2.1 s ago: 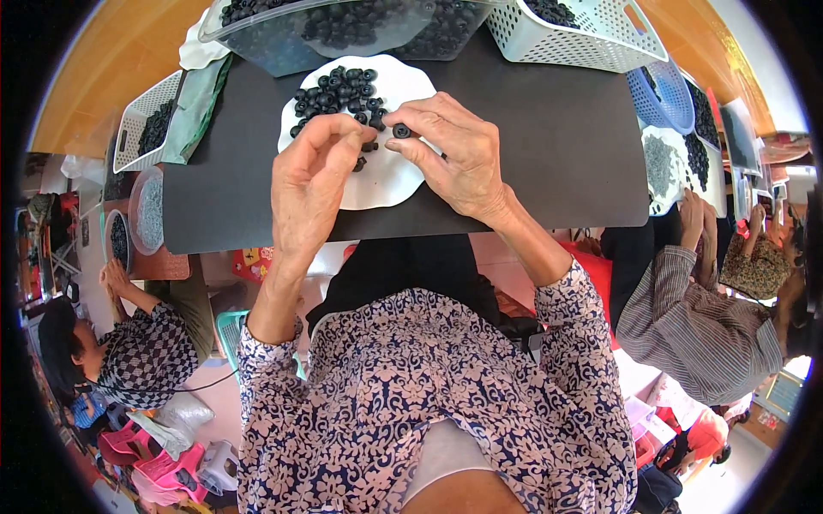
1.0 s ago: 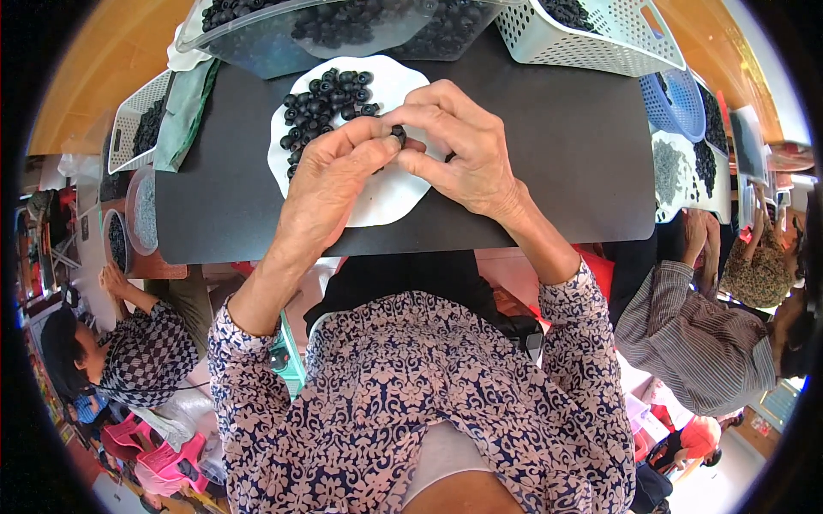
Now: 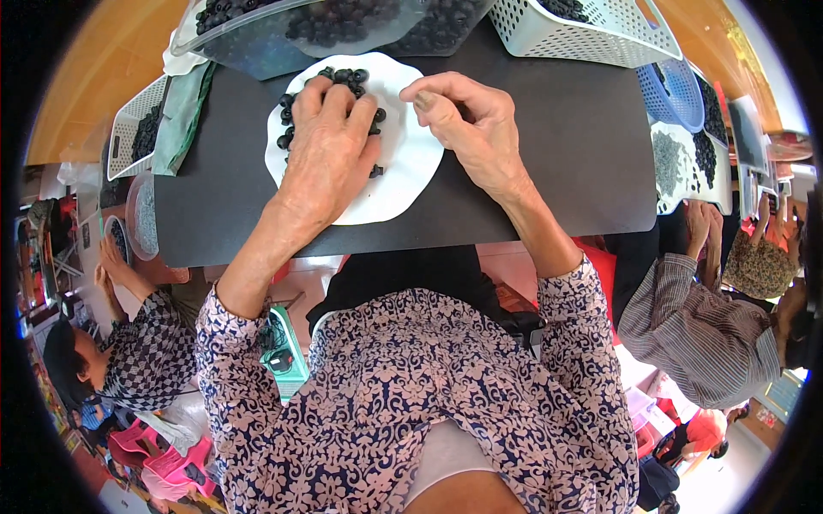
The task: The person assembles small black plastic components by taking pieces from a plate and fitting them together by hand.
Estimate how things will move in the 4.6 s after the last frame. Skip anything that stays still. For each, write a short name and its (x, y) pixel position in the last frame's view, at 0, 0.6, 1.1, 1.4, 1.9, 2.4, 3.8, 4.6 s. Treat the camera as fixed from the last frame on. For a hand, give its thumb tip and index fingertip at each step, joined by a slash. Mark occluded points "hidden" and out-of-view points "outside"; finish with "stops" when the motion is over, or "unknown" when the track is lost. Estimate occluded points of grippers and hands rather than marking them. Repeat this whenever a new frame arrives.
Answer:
small black plastic component: hidden hidden hidden hidden (382, 104) (382, 95) (396, 123) hidden
handful of black plastic components: hidden (449, 125) hidden hidden hidden (464, 107) (436, 144) (438, 130)
left hand: (365, 138)/(370, 114) (374, 118)/(377, 82) (384, 114)/(386, 82) (395, 83)/(406, 71) (364, 81)/(375, 62) (379, 110)/(388, 87) (380, 60)/(411, 73) (391, 115)/(397, 131)
right hand: (416, 102)/(406, 99) (393, 136)/(391, 97) (392, 135)/(397, 99) (393, 139)/(391, 103) (417, 107)/(412, 98) (422, 94)/(418, 87) (395, 140)/(388, 103) (395, 131)/(388, 96)

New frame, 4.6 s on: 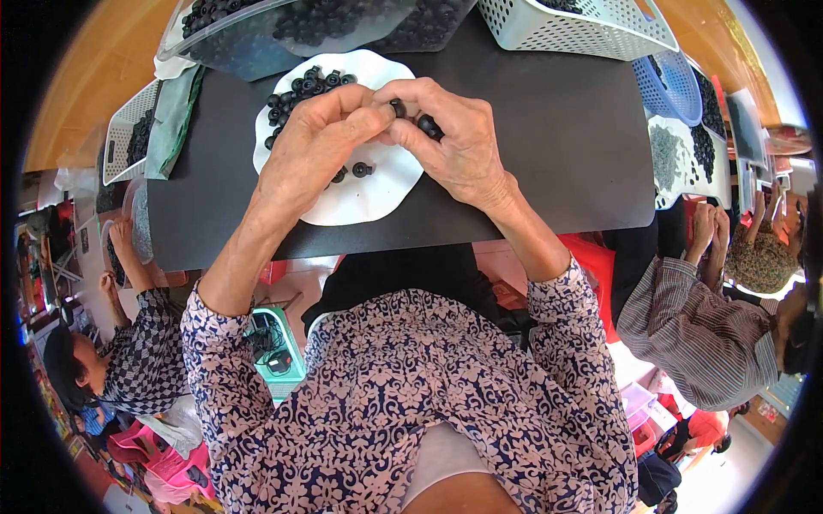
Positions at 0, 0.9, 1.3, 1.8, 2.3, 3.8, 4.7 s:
handful of black plastic components: (430, 127) (432, 130) (435, 120) (442, 110) (426, 136) (447, 111) (425, 129)
left hand: (381, 112)/(388, 128) (407, 78)/(417, 67) (397, 69)/(425, 65) (357, 168)/(364, 144) (369, 126)/(388, 115) (339, 143)/(342, 124) (363, 100)/(387, 108)
right hand: (386, 129)/(378, 94) (389, 130)/(389, 99) (389, 121)/(391, 98) (404, 108)/(398, 101) (383, 144)/(374, 110) (413, 113)/(392, 110) (381, 140)/(380, 110)

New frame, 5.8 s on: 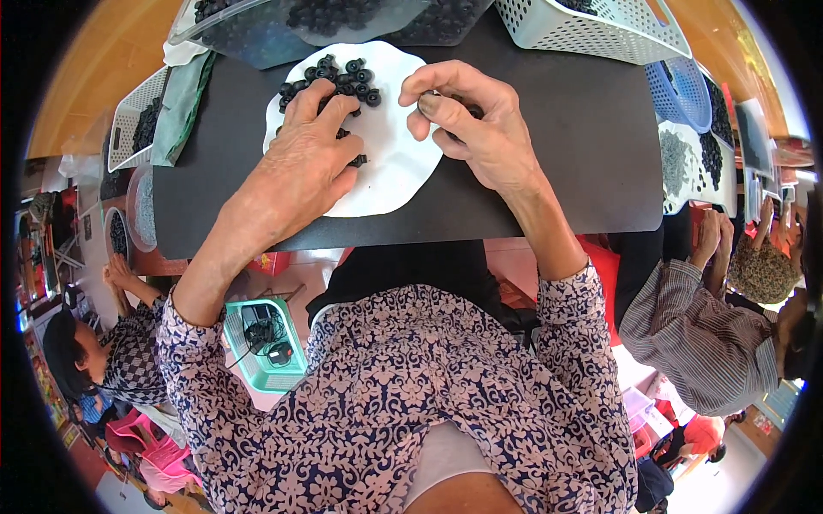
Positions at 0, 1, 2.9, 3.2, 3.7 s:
handful of black plastic components: (465, 108) (434, 128) (451, 114) (442, 122) (449, 125)
left hand: (347, 173)/(348, 151) (383, 72)/(413, 77) (388, 102)/(408, 98) (386, 111)/(397, 115) (432, 78)/(459, 65)
right hand: (428, 102)/(410, 91) (394, 138)/(390, 106) (404, 119)/(402, 96) (397, 129)/(394, 100) (402, 124)/(411, 97)

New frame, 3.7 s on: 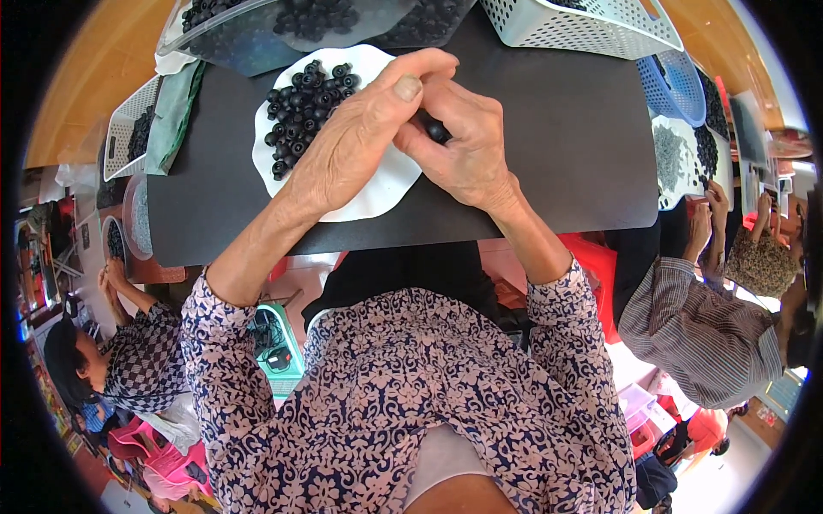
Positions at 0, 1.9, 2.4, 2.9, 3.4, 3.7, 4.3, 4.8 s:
small black plastic component: hidden (389, 82) (397, 106) hidden hidden hidden hidden hidden
small black plastic component: hidden hidden hidden hidden (374, 91) (389, 96) (398, 107) (404, 99)
handful of black plastic components: (436, 128) (451, 105) (435, 123) (461, 100) (455, 94) (435, 109) stops
left hand: (414, 83)/(445, 67) (380, 97)/(387, 92) (363, 53)/(404, 60) (365, 62)/(374, 63) (371, 104)/(375, 85) (377, 92)/(391, 94) (375, 35)/(435, 55) (363, 32)/(441, 37)
right hand: (388, 130)/(396, 102) (405, 107)/(404, 75) (385, 125)/(390, 93) (413, 92)/(404, 86) (422, 89)/(408, 77) (395, 113)/(391, 73) (383, 121)/(395, 98) (392, 112)/(407, 91)

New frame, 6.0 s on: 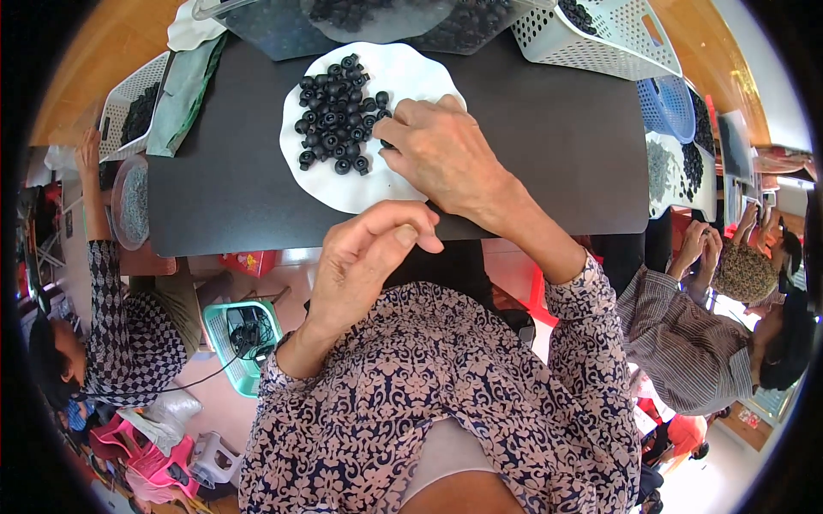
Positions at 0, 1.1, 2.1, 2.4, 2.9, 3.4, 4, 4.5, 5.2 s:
small black plastic component: (387, 143) (397, 139) (437, 79) hidden hidden hidden hidden hidden hidden
small black plastic component: hidden hidden hidden hidden (406, 87) (401, 107) (435, 81) hidden hidden
small black plastic component: hidden hidden hidden hidden hidden hidden hidden (387, 98) (411, 105)
left hand: (409, 229)/(431, 226) (379, 140)/(411, 134) (352, 127)/(356, 109) (385, 124)/(385, 110) (408, 102)/(408, 93) (384, 104)/(396, 116) (358, 126)/(372, 103) (380, 114)/(382, 99) (371, 100)/(388, 105)
right hand: (394, 153)/(389, 135) (394, 161)/(392, 120) (423, 91)/(421, 77) (417, 88)/(408, 75) (412, 89)/(408, 76) (399, 126)/(404, 96) (420, 97)/(426, 91) (416, 112)/(417, 86) (403, 123)/(407, 94)

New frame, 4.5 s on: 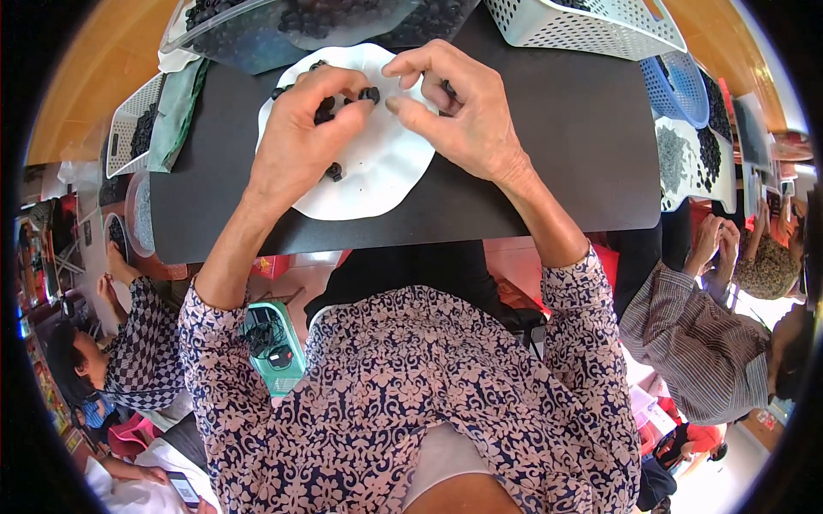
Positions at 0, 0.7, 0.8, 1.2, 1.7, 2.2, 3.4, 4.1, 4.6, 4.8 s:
small black plastic component: (369, 95) (392, 99) (394, 99) hidden hidden hidden hidden hidden hidden hidden
small black plastic component: hidden (373, 95) (373, 95) (376, 91) (379, 85) (396, 98) hidden hidden hidden hidden
small black plastic component: hidden hidden hidden hidden hidden (348, 83) (389, 96) hidden hidden hidden
handful of black plastic components: (449, 91) hidden hidden hidden (444, 104) (440, 107) (432, 105) (454, 116) (444, 100) (440, 94)
left hand: (362, 111)/(364, 97) (348, 98)/(368, 102) (337, 96)/(354, 95) (375, 104)/(377, 83) (370, 91)/(368, 53) (334, 80)/(340, 62) (376, 95)/(391, 112) (336, 126)/(339, 107) (353, 119)/(356, 102) (364, 94)/(381, 100)
right hand: (397, 106)/(395, 79) (385, 119)/(385, 89) (386, 115)/(387, 88) (426, 65)/(413, 61) (390, 113)/(385, 77) (389, 114)/(398, 91) (385, 111)/(384, 85) (422, 69)/(409, 79) (402, 90)/(396, 87) (391, 108)/(390, 81)

